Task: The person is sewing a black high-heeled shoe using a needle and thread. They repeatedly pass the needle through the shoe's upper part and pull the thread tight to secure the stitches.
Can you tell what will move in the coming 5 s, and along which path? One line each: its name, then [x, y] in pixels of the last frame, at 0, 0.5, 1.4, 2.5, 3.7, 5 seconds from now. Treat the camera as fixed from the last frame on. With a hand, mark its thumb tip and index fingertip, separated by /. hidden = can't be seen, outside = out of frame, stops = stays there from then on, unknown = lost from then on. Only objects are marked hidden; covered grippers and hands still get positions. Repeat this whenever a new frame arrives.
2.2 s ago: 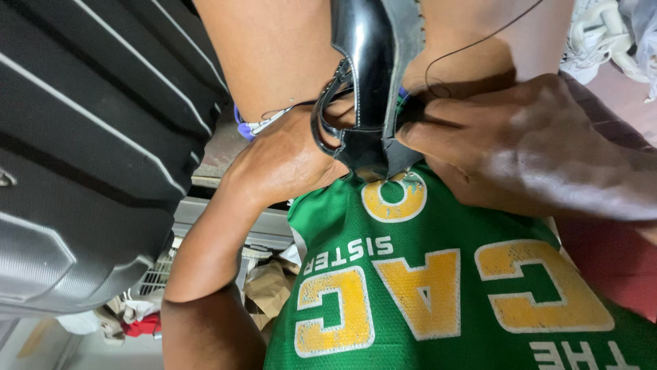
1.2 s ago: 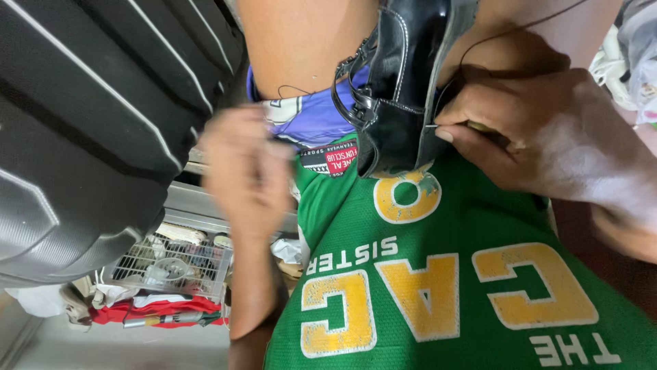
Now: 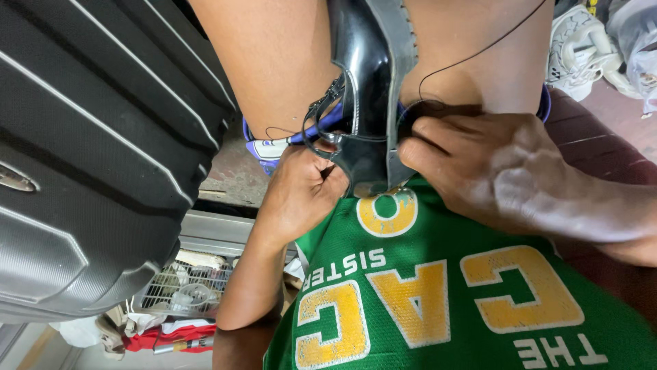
black high-heeled shoe: [370, 95] [371, 99] [364, 91] [364, 82] [364, 96] [370, 101]
sewing awl needle: [396, 151] [405, 152] [431, 155] hidden [423, 138] [443, 141]
black thread: [457, 63] [452, 67] [438, 64] [450, 91] [432, 50] [255, 131]
left hand: [347, 166]/[346, 170] [350, 176]/[343, 177] [385, 160]/[389, 146] [423, 204]/[379, 89] [337, 170]/[319, 180] [348, 170]/[331, 175]
right hand: [431, 164]/[431, 157] [429, 169]/[478, 152] [431, 173]/[466, 136] [429, 148]/[420, 127] [386, 183]/[394, 115] [437, 189]/[425, 97]

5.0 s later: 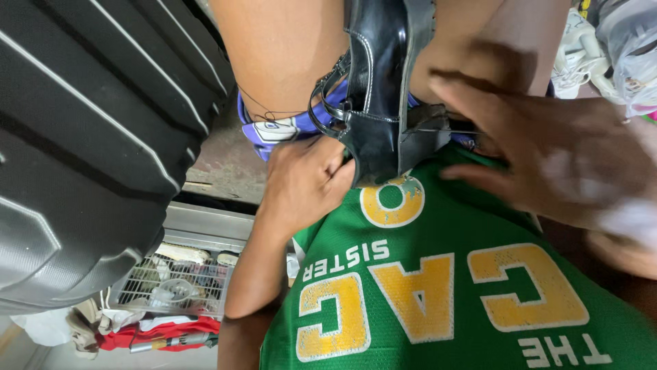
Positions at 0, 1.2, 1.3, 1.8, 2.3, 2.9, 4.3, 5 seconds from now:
black high-heeled shoe: [382, 87] [382, 87] [382, 87] [390, 93] [395, 92] [378, 90] [388, 96] [392, 93]
sewing awl needle: [457, 131] [458, 130] [495, 132] [451, 115] [446, 114] [415, 143] [401, 146] [418, 134]
black thread: [262, 111] [281, 104] [283, 104] [502, 56] [502, 56] [502, 56] [484, 74] [491, 61]
left hand: [355, 159]/[337, 163] [348, 155]/[342, 143] [348, 155]/[349, 139] [371, 158]/[374, 146] [366, 180]/[371, 148] [375, 148]/[377, 137] [358, 166]/[399, 120] [228, 158]/[245, 172]
right hand: [447, 180]/[442, 83] [466, 157]/[471, 119] [472, 152]/[479, 132] [425, 139]/[444, 153] [422, 127]/[437, 145] [467, 157]/[438, 136] [452, 158]/[419, 135] [434, 140]/[430, 130]

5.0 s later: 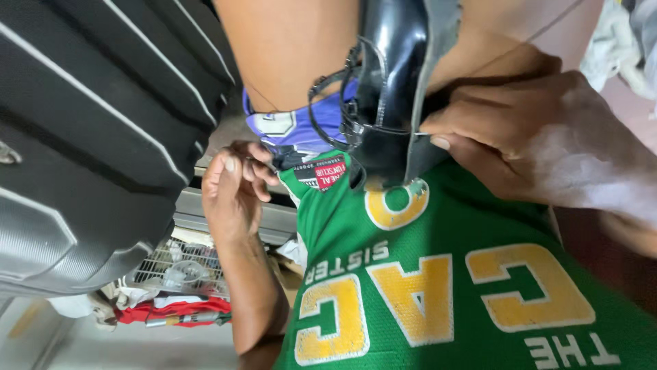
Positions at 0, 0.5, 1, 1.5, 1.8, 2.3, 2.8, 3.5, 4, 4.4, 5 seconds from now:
black high-heeled shoe: [396, 90] [399, 87] [403, 85] [391, 84] [396, 85] [399, 85] [397, 82] [393, 85] [397, 75] [404, 72] [407, 65]
sewing awl needle: [423, 134] [429, 130] [434, 130] [417, 135] [422, 138] [421, 136] [425, 134] hidden hidden [479, 147] [489, 139]
black thread: [503, 57] [506, 55] [517, 54] [509, 51] [524, 55] [511, 59] [508, 57] [482, 74] [486, 71] [550, 48] [491, 83]
left hand: [230, 156]/[248, 170] [343, 153]/[326, 143] [338, 166]/[326, 155] [338, 141]/[341, 133] [331, 169]/[320, 162] [350, 143]/[361, 130] [351, 154]/[367, 139] [321, 158]/[321, 144] [424, 146]/[423, 125] [362, 155]/[379, 105] [457, 208]/[428, 73]
right hand: [440, 141]/[436, 129] [443, 138]/[439, 122] [449, 135]/[445, 123] [440, 153]/[443, 134] [441, 151]/[442, 134] [446, 169]/[430, 133] [446, 183]/[450, 124] [504, 122]/[564, 127] [454, 154]/[494, 126] [478, 167]/[475, 141] [474, 152]/[471, 117]

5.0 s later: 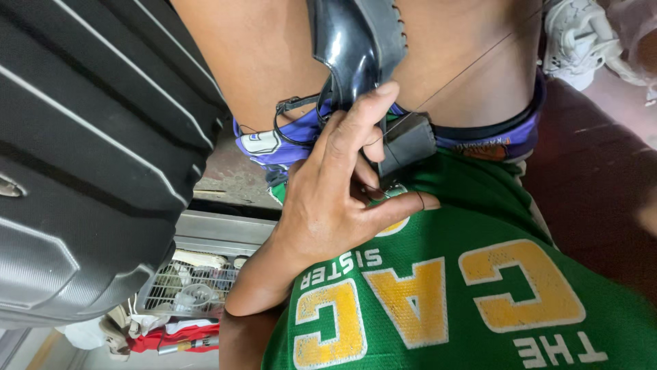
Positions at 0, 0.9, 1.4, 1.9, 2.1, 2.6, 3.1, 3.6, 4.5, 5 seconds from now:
black high-heeled shoe: [359, 77] [373, 89] [361, 97] [357, 95] [362, 93] [358, 90] [361, 94] [359, 93] [350, 93] [354, 97]
sewing awl needle: [459, 137] [467, 121] [414, 140] [417, 125] [419, 118] [464, 121] [417, 123] [404, 103] [383, 135] [385, 137]
black thread: [447, 84] [507, 24] [472, 60] [471, 52] [502, 31] [499, 16] [479, 42] stops
left hand: [432, 206]/[381, 81] [346, 161]/[332, 174] [251, 150]/[247, 186] [336, 170]/[322, 182] [332, 167]/[325, 177] [234, 175]/[271, 188] [345, 158]/[343, 152] [337, 177]/[335, 162] [349, 153]/[354, 144] [336, 166]/[347, 147]
right hand: [447, 150]/[441, 117] [446, 177]/[439, 83] [373, 173]/[383, 95] [440, 175]/[427, 73] [409, 166]/[405, 80] [437, 140]/[452, 120] [391, 142]/[413, 150] [388, 124]/[402, 141] [430, 139]/[395, 126] [434, 153]/[406, 132]

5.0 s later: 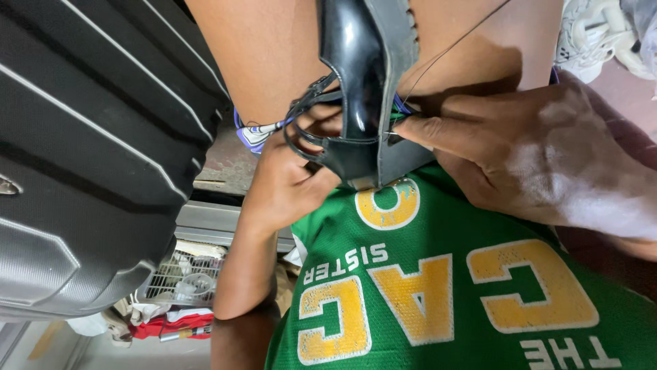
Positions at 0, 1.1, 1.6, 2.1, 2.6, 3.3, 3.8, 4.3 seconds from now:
black high-heeled shoe: [363, 90] [364, 93] [379, 88] [385, 83] [418, 72] [447, 68] [370, 79] [363, 79]
sewing awl needle: [393, 133] [390, 135] [420, 115] [461, 99] [506, 87] [534, 67] [448, 99] [394, 116]
black thread: [452, 47] [456, 45] [466, 27] [233, 128] [257, 113] [213, 175] [268, 109] [460, 25]
left hand: [341, 162]/[354, 143] [316, 157]/[312, 151] [282, 158]/[262, 136] [251, 162]/[248, 159] [265, 149]/[263, 154] [292, 227]/[290, 217] [334, 129]/[340, 117] [346, 125]/[362, 103]
right hand: [443, 151]/[415, 128] [412, 135]/[414, 129] [430, 120]/[426, 112] [444, 109]/[439, 103] [480, 96]/[474, 88] [505, 87]/[501, 77] [431, 108]/[417, 97] [415, 120]/[396, 110]

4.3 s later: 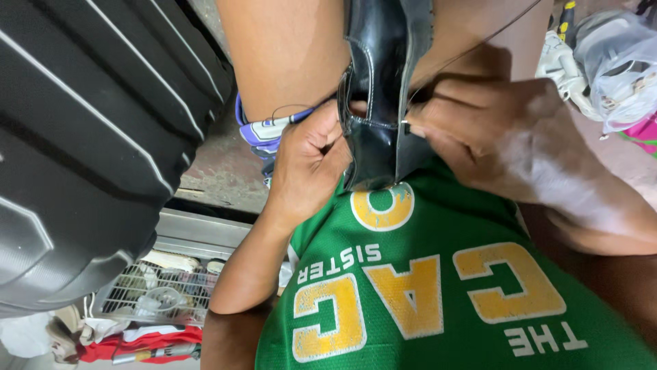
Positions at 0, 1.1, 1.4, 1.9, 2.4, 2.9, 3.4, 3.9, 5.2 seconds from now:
black high-heeled shoe: [382, 87] [394, 93] [390, 94] [382, 79] [384, 76] [386, 68] [401, 88] [408, 98] [396, 101]
sewing awl needle: [408, 122] [417, 130] [548, 111] [444, 146] [463, 140] [462, 143] [461, 146] [459, 148] [450, 147]
black thread: [472, 49] [469, 69] [456, 92] [467, 74] [429, 160] [435, 179] [499, 57] [499, 57] [489, 67]
left hand: [358, 129]/[376, 110] [368, 143]/[372, 129] [322, 144]/[320, 130] [414, 132]/[414, 125] [429, 162]/[426, 81] [440, 183]/[414, 58] [375, 126]/[374, 87] [378, 166]/[395, 129] [232, 84]/[201, 132]
right hand: [425, 129]/[411, 117] [455, 147]/[497, 128] [489, 131]/[542, 132] [438, 163]/[456, 127] [442, 162]/[447, 139] [456, 129]/[449, 105] [482, 139]/[454, 107] [402, 192]/[430, 109] [398, 174]/[431, 106]

